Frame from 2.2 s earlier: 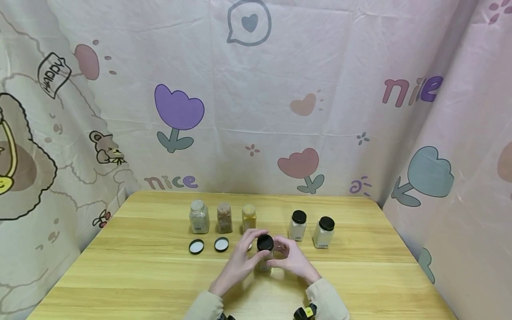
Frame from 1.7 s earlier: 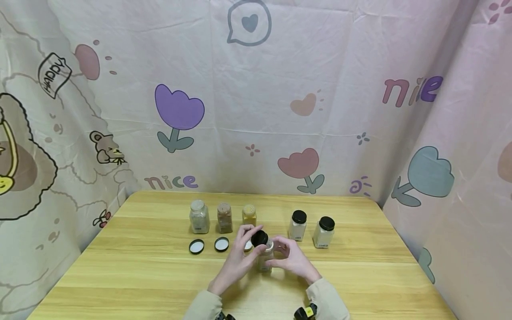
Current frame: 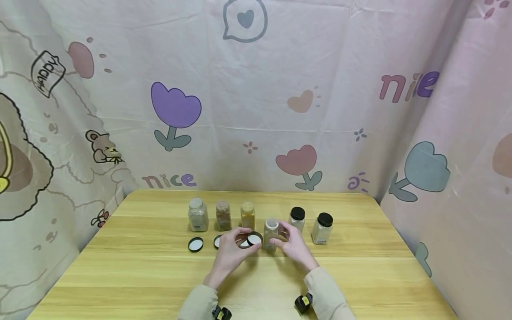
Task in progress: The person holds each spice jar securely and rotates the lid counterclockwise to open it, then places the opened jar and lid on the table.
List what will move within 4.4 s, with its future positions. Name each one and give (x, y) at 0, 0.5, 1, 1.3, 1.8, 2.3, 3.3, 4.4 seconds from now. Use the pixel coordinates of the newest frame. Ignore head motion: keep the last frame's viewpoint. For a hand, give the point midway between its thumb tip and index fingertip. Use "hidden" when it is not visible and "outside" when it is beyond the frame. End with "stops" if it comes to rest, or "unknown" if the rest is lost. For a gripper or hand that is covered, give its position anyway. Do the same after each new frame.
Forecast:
clear square spice jar with gray contents: (270, 236) (272, 226) (271, 220) stops
black screw lid with white lining: (254, 238) (259, 242) (262, 243) (265, 243) stops
right hand: (266, 233) (269, 223) (269, 216) (269, 215) (272, 215) (277, 215) (293, 206) (296, 220)

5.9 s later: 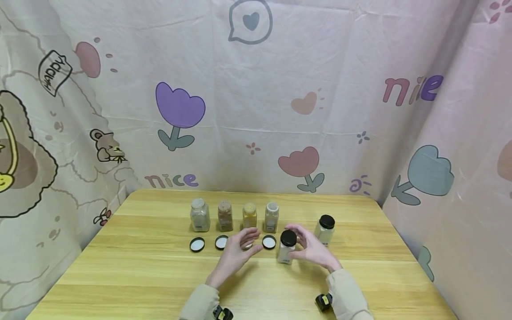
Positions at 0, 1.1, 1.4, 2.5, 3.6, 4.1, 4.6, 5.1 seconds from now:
clear square spice jar with white contents: (286, 252) (263, 260) stops
black screw lid: (289, 237) (265, 244) stops
left hand: (255, 241) (261, 245) (263, 245) (267, 247) (264, 246) stops
right hand: (282, 244) (258, 255) stops

